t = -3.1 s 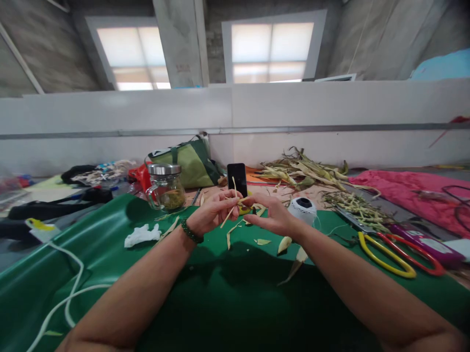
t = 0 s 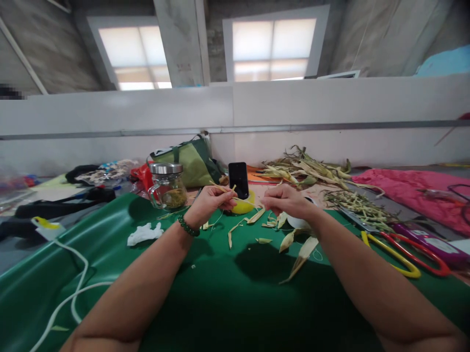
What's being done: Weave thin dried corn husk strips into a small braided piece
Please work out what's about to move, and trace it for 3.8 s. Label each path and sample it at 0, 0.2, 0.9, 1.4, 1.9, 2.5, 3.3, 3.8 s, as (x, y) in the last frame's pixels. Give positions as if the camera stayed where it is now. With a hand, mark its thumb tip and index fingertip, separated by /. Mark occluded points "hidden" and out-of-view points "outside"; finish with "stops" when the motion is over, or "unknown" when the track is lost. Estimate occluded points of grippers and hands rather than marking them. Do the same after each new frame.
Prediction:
small braided corn husk piece: (229, 193) (242, 201) (239, 201) (241, 204) (244, 213) (242, 207) (245, 223) (248, 231)
left hand: (241, 194)/(238, 198) (247, 201)/(245, 203) (249, 204)/(244, 210) (253, 212)/(251, 213) (253, 217)/(250, 218) (249, 198)/(248, 215) (244, 191)/(250, 230) (256, 236)/(253, 236)
right hand: (257, 199)/(268, 211) (250, 200)/(255, 212) (249, 210)/(264, 217) (251, 201)/(255, 210) (249, 204)/(258, 215) (247, 201)/(255, 218) (246, 217)/(260, 229) (251, 230)/(263, 235)

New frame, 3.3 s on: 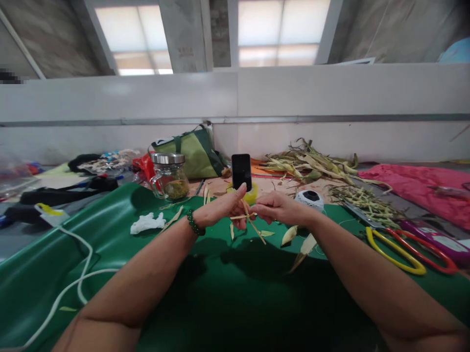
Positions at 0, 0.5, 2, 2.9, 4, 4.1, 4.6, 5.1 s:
small braided corn husk piece: (248, 215) (250, 223) (245, 212) (242, 198) (261, 208) (259, 214) (241, 188) (239, 189)
left hand: (247, 183)/(253, 223) (259, 228)/(255, 229) (249, 196)/(252, 217) (249, 198)/(245, 204) (251, 221)/(266, 206) (251, 225)/(268, 212) (251, 187)/(249, 189) (248, 189)/(247, 187)
right hand: (249, 209)/(263, 221) (254, 222)/(266, 228) (254, 194)/(261, 210) (259, 206)/(271, 213) (265, 184)/(263, 174) (261, 188)/(258, 175) (257, 184)/(260, 205) (242, 208)/(256, 220)

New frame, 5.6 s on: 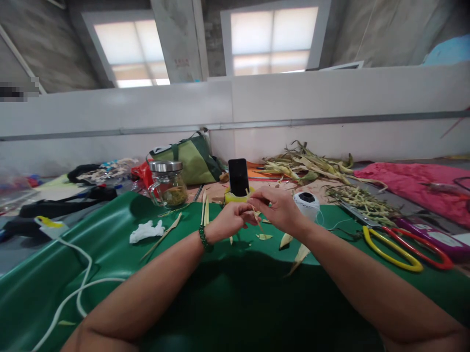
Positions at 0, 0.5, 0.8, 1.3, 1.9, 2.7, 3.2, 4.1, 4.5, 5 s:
small braided corn husk piece: (253, 210) (251, 208) (245, 207) (244, 194) stops
left hand: (259, 215)/(258, 219) (255, 214)/(255, 223) (247, 206)/(252, 209) (249, 197)/(253, 190) (251, 199)/(252, 193) (254, 199)/(252, 195) (253, 201)/(253, 196) (253, 205)/(257, 197) (255, 203)/(259, 196) (254, 204)/(255, 193)

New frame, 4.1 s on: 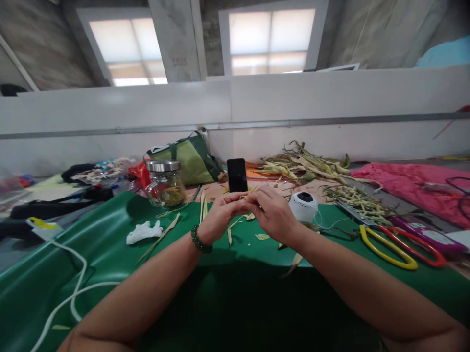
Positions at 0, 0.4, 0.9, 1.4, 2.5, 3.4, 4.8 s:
left hand: (252, 205)/(256, 197) (254, 203)/(258, 196) (253, 204)/(254, 193) (249, 200)/(249, 192) (252, 204)/(254, 195) (252, 204)/(250, 196) (252, 205)/(249, 198)

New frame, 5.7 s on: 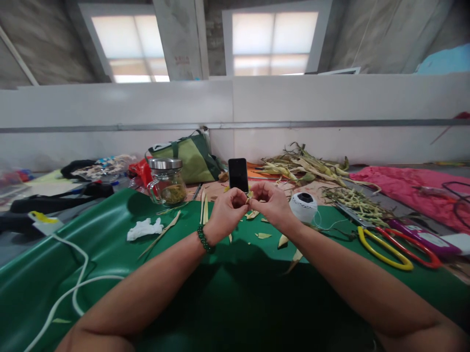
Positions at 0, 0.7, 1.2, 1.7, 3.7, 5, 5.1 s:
small braided corn husk piece: (248, 197) (246, 198) (248, 195) (248, 196) (256, 213) (246, 197) (246, 197)
left hand: (253, 205)/(246, 203) (259, 205)/(246, 201) (254, 202)/(242, 201) (257, 205)/(239, 207) (255, 227)/(247, 218) (248, 204)/(246, 197) (250, 206)/(249, 196)
right hand: (248, 201)/(251, 192) (245, 199)/(250, 198) (250, 194)/(250, 199) (253, 191)/(258, 202) (257, 209)/(264, 220) (251, 199)/(249, 204) (251, 200)/(249, 206)

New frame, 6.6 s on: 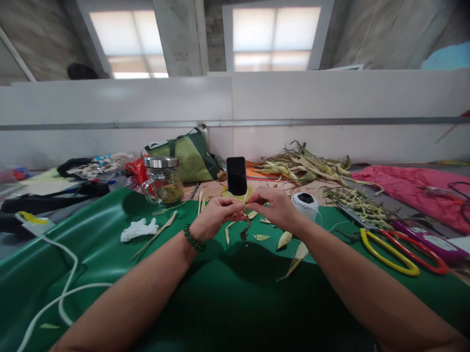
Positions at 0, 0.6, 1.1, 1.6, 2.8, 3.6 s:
small braided corn husk piece: (245, 203) (241, 199) (243, 200) (245, 204) (243, 203) (245, 215)
left hand: (250, 206)/(246, 208) (244, 200)/(240, 206) (250, 208)/(247, 205) (247, 207)/(246, 204) (252, 208)/(246, 196) (251, 212)/(245, 210)

